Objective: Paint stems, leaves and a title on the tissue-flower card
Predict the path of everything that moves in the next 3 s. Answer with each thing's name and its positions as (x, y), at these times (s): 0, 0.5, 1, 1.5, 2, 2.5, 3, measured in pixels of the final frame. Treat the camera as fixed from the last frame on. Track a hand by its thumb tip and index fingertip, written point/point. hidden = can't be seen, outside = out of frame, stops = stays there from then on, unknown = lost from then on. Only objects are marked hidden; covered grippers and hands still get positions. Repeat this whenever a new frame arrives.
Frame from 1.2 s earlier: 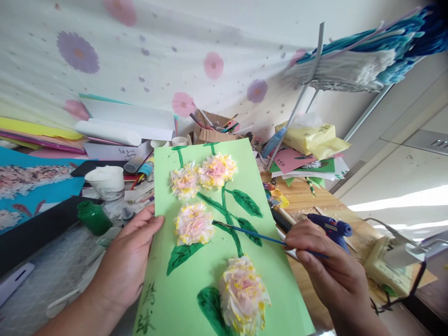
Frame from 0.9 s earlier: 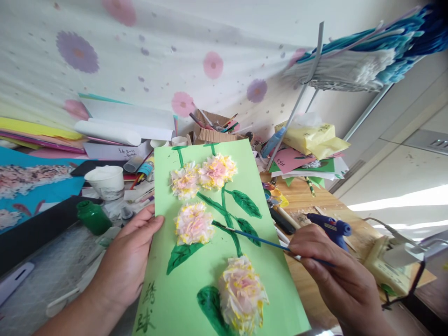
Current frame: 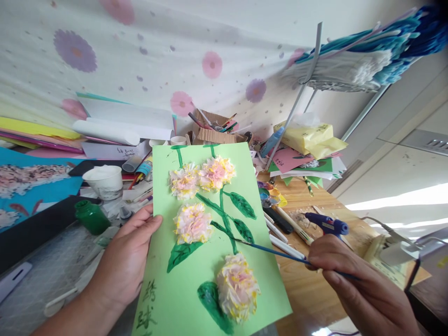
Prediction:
thin blue paintbrush: (294, 258) (308, 259) (308, 260) (296, 232) (281, 234) (285, 238) (298, 231)
left hand: (180, 222)/(165, 202) (179, 219)/(167, 200) (178, 217)/(167, 199) (179, 217)/(169, 204) (176, 215)/(172, 204) stops
right hand: (322, 273)/(310, 271) (338, 268)/(323, 260) (342, 264)/(326, 261) (312, 243)/(304, 238) (295, 240)/(287, 240) (300, 245)/(290, 245) (310, 237)/(305, 237)

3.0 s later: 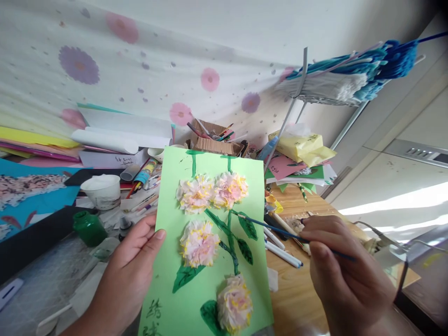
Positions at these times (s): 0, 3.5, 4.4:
green card with tissue flowers: (210, 242) (205, 257) (205, 257)
thin blue paintbrush: (294, 237) hidden (139, 233)
white tissue: hidden (202, 208) (170, 232)
left hand: (174, 225)/(171, 213) (183, 224)/(194, 219) (167, 238)/(166, 238)
right hand: (305, 243)/(300, 243) (200, 207)/(210, 206) (183, 238)/(199, 258)

